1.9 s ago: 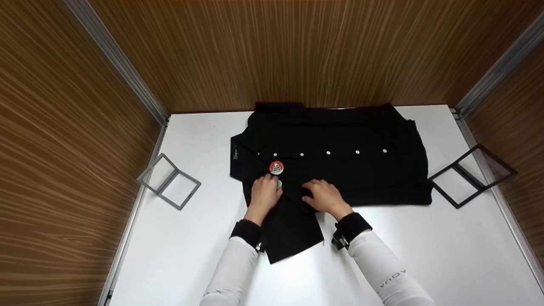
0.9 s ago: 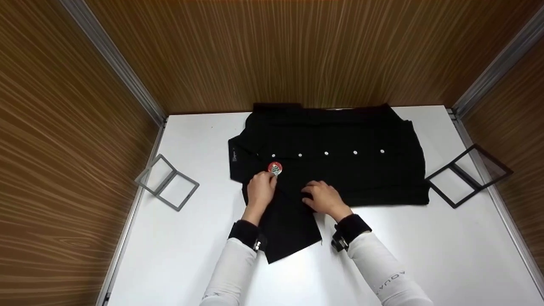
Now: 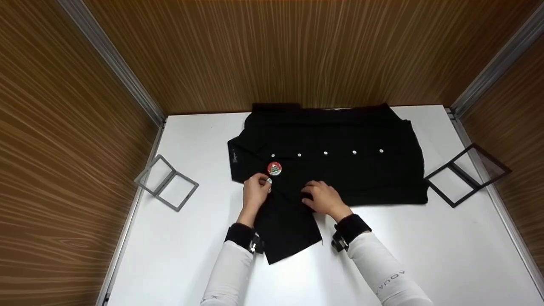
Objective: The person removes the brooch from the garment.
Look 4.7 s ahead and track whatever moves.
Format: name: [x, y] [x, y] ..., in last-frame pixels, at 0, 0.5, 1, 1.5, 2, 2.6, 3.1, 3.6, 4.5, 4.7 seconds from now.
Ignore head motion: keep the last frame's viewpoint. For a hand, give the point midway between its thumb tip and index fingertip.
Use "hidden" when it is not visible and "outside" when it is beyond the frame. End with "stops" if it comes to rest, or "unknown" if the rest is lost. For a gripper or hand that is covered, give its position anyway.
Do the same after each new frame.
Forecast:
right hand: [306, 193] [308, 197] [307, 198] [285, 190] [276, 189] [274, 192] stops

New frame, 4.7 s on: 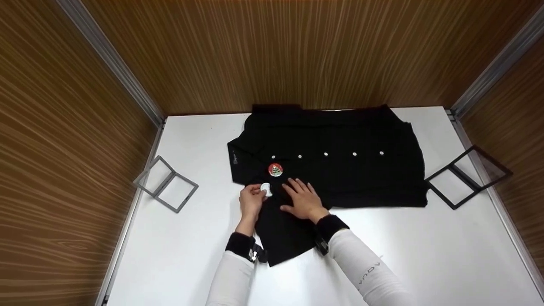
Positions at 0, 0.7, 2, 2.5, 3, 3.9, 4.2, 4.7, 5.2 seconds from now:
round green brooch: [266, 190] [263, 196] [279, 188] [285, 187] stops
left hand: [268, 186] [264, 191] [278, 184] [284, 184] stops
right hand: [286, 194] [287, 194] [296, 186] stops

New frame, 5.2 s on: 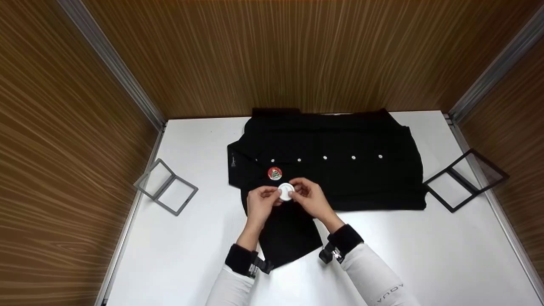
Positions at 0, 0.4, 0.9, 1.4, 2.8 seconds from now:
round green brooch: [286, 191] [284, 192] [286, 188] [297, 186] [340, 186]
right hand: [294, 188] [293, 192] [296, 188] [306, 182] [350, 182]

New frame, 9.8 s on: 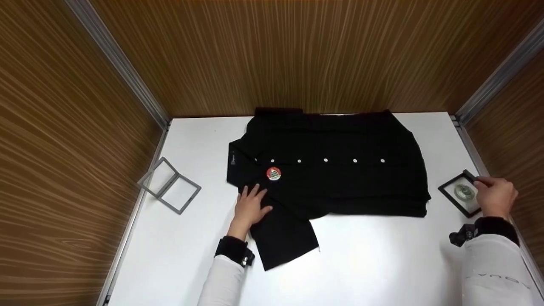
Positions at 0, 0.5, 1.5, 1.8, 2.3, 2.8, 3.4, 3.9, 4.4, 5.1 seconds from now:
right hand: [482, 176] [461, 188] [457, 200] [457, 200] [458, 200] [418, 178] [364, 184] [356, 189] unknown

